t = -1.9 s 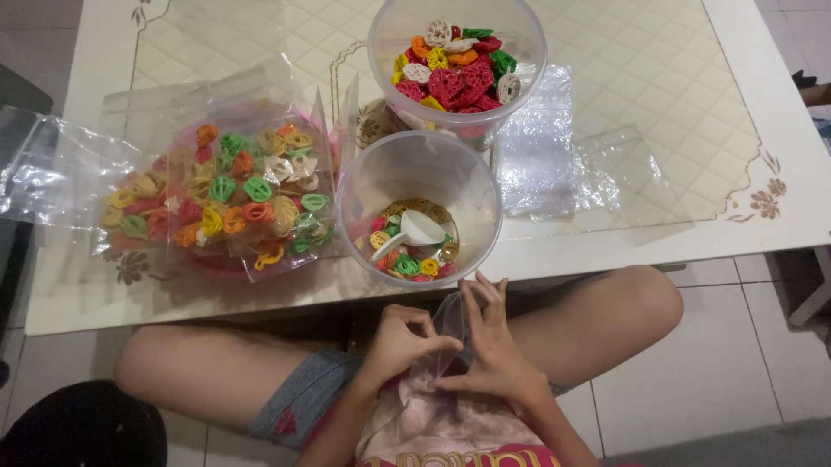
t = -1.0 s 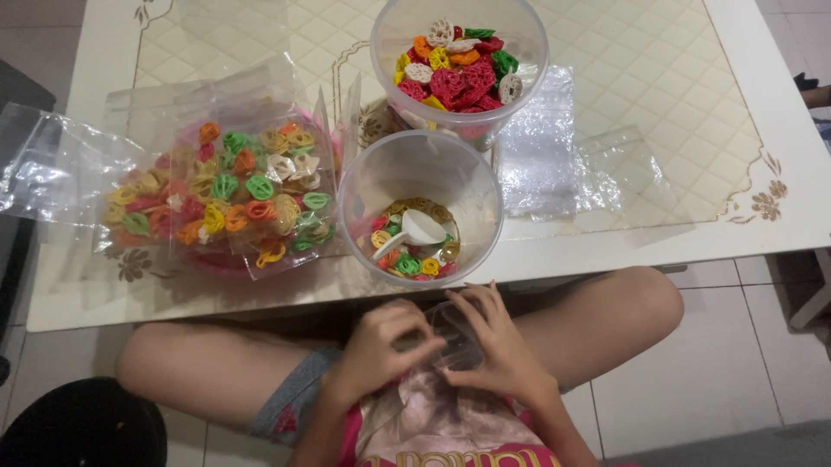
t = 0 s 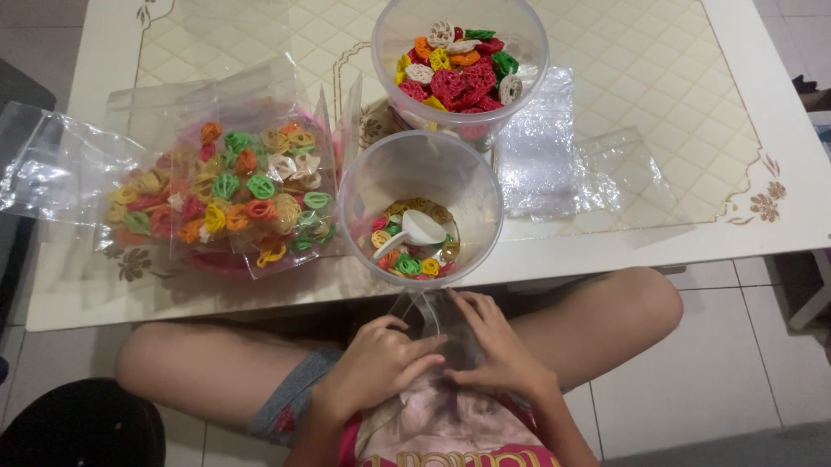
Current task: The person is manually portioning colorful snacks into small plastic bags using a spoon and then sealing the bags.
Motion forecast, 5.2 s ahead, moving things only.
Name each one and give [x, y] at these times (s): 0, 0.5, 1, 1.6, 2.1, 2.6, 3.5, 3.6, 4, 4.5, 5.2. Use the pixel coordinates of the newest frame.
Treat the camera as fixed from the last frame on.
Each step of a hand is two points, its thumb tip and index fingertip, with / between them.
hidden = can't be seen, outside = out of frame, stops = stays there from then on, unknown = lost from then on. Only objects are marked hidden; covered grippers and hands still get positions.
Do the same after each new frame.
small clear zip bag: [435, 327] [435, 329] [438, 329] [464, 339] [526, 323] [534, 310] [529, 288] stops
white plastic spoon: [415, 230] [415, 230] [415, 230] [415, 230] [422, 226] [430, 225] [443, 211] [456, 216] [457, 191] [407, 204] [436, 223]
tan lattice snack piece: hidden hidden hidden hidden hidden hidden [492, 212] [511, 216] hidden hidden hidden
left hand: [438, 360]/[441, 338] [453, 363]/[441, 360] [439, 355]/[443, 333] [462, 373]/[467, 350] [413, 260]/[397, 228] [411, 222]/[404, 225] [364, 221]/[365, 215] [368, 230]/[377, 216] [375, 217]/[388, 190] [401, 227]/[398, 231] [403, 235]/[403, 233]
right hand: [449, 376]/[448, 291] [438, 379]/[437, 298] [454, 370]/[447, 290] [452, 388]/[454, 292] [498, 368]/[532, 266] [506, 358]/[544, 261] [499, 333]/[550, 239] [497, 331]/[550, 235] [492, 328]/[550, 237] [495, 328]/[549, 238] [494, 328]/[543, 243]

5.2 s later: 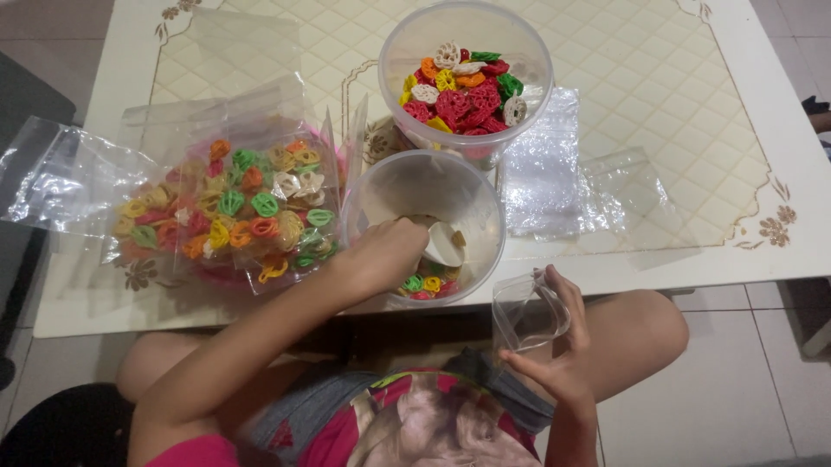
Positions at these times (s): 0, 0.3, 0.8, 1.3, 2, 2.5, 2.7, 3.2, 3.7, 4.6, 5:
white plastic spoon: [440, 243] [440, 236] [461, 247] [440, 205] [430, 210] [426, 205] [424, 213] [418, 230] [438, 226] [488, 279] [415, 216]
tan lattice snack piece: [458, 239] [472, 234] [514, 242] hidden hidden hidden hidden hidden hidden hidden hidden
green lattice snack piece: hidden hidden hidden hidden hidden hidden [423, 219] [423, 219] [452, 222] [524, 319] hidden
left hand: [406, 255]/[405, 253] [406, 246]/[393, 245] [385, 275]/[384, 261] [378, 236]/[371, 214] [399, 228]/[407, 237] [393, 212]/[399, 222] [390, 209]/[396, 222] [387, 224]/[393, 220] [403, 243]/[396, 247] [408, 323]/[421, 285] [381, 242]/[369, 244]

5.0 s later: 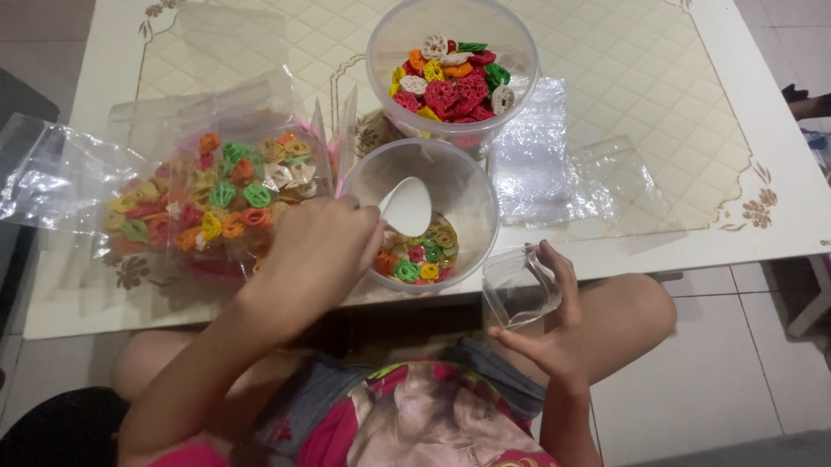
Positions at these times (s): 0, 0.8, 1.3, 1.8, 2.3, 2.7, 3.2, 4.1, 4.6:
white plastic spoon: [405, 206] [432, 225] [428, 211] [466, 268] [403, 215] [425, 231] [431, 218] [427, 213] [437, 215]
tan lattice snack piece: hidden [446, 223] [459, 203] [505, 277] hidden hidden hidden hidden hidden
yellow lattice snack piece: hidden hidden hidden hidden hidden [443, 228] [445, 209] [444, 210] [474, 212]
left hand: [372, 232]/[360, 235] [412, 217]/[395, 226] [380, 227]/[382, 221] [396, 302]/[407, 278] [381, 221]/[364, 230] [406, 225]/[395, 229] [408, 217]/[396, 223] [402, 226]/[393, 229] [381, 228]/[387, 221]

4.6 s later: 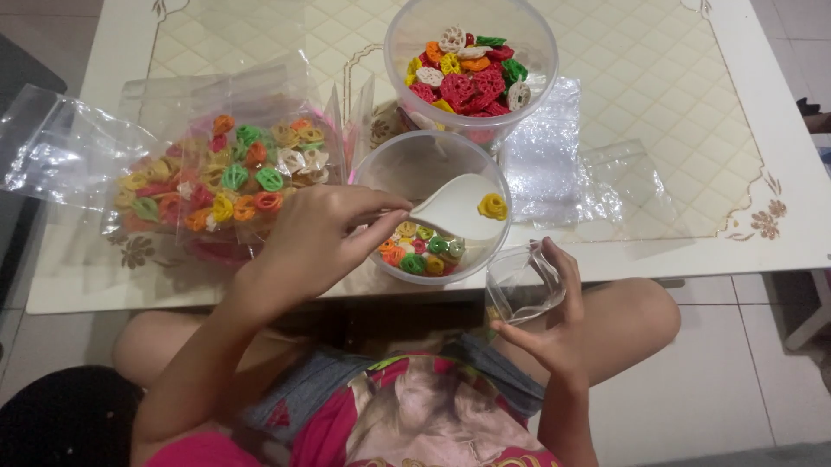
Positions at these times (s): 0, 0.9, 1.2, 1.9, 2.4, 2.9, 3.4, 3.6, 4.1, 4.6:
white plastic spoon: [454, 208] [413, 217] [433, 225] [442, 213] [435, 197] [432, 191] [441, 193] [456, 215] [488, 257] [426, 215]
green lattice snack piece: hidden [453, 225] [453, 225] [468, 207] [468, 187] [464, 193] [482, 196] [505, 219] hidden hidden
left hand: [398, 217]/[403, 211] [391, 217]/[372, 224] [411, 232]/[401, 229] [410, 210]/[414, 212] [388, 210]/[396, 204] [389, 209]/[394, 203] [375, 220]/[390, 209] [374, 248]/[396, 229] [412, 290]/[437, 271] [386, 226]/[386, 216]

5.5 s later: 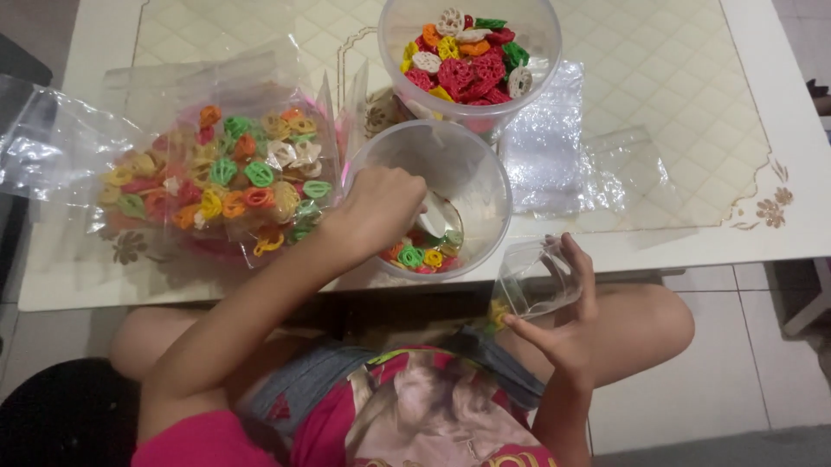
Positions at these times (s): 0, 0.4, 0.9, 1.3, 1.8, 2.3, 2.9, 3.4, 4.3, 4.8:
small clear zip bag: [536, 280] [537, 282] [531, 284] [531, 283] [531, 281] [526, 284] [525, 280] [521, 284] [520, 290] [517, 290]
white plastic spoon: [432, 215] [441, 227] [441, 226] [410, 206] [418, 218] [443, 222] [443, 205] [429, 201] [441, 207] [438, 204]
green lattice snack piece: hidden hidden hidden [434, 236] [434, 236] [462, 226] [477, 206] [459, 200] [468, 207] [464, 204]
left hand: [415, 207]/[404, 210] [422, 218]/[414, 219] [400, 215]/[403, 218] [393, 200]/[380, 206] [400, 208]/[390, 214] [422, 214]/[418, 219] [386, 211]/[396, 205] [386, 212]/[394, 209] [415, 226]/[415, 222] [408, 221]/[409, 218]
right hand: [489, 316]/[562, 236] [493, 316]/[563, 239] [490, 321]/[554, 242] [490, 318]/[554, 239] [491, 317]/[554, 240] [486, 319]/[545, 238] [485, 319]/[552, 236] [480, 321]/[545, 236] [482, 325]/[540, 241] [480, 324]/[536, 244]

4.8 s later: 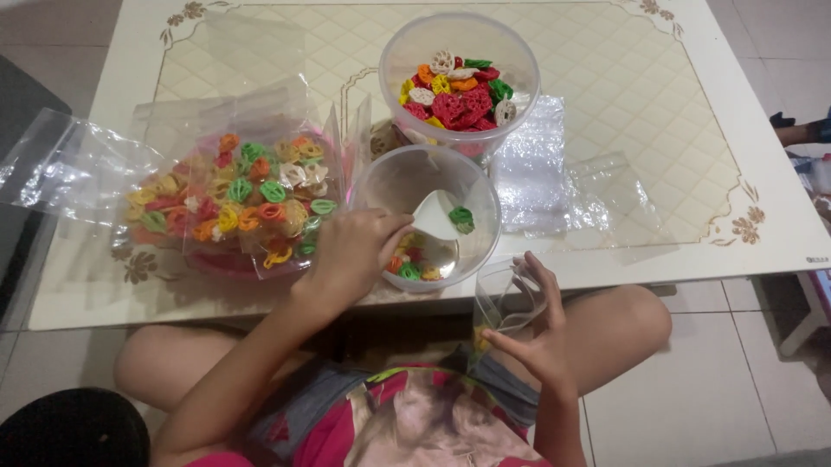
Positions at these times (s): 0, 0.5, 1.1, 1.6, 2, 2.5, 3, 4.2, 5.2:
small clear zip bag: [509, 297] [512, 295] [515, 296] [527, 298] [517, 284] stops
white plastic spoon: [435, 215] [432, 209] [445, 214] [473, 235] [468, 217] [408, 231] [432, 228] [444, 216] [409, 228]
green lattice snack piece: [460, 215] [454, 203] [479, 210] [517, 234] [488, 310] hidden hidden hidden hidden
left hand: [407, 230]/[408, 229] [409, 231]/[409, 226] [395, 235]/[401, 221] [397, 262]/[412, 248] [412, 245]/[421, 237] [386, 230]/[389, 226] [397, 237]/[400, 238] [388, 222]/[400, 213] [386, 216]/[386, 216]
right hand: [474, 330]/[526, 254] [480, 327]/[531, 252] [485, 330]/[532, 253] [495, 332]/[547, 251] [489, 327]/[541, 243] [486, 319]/[545, 243] [485, 319]/[543, 244] stops

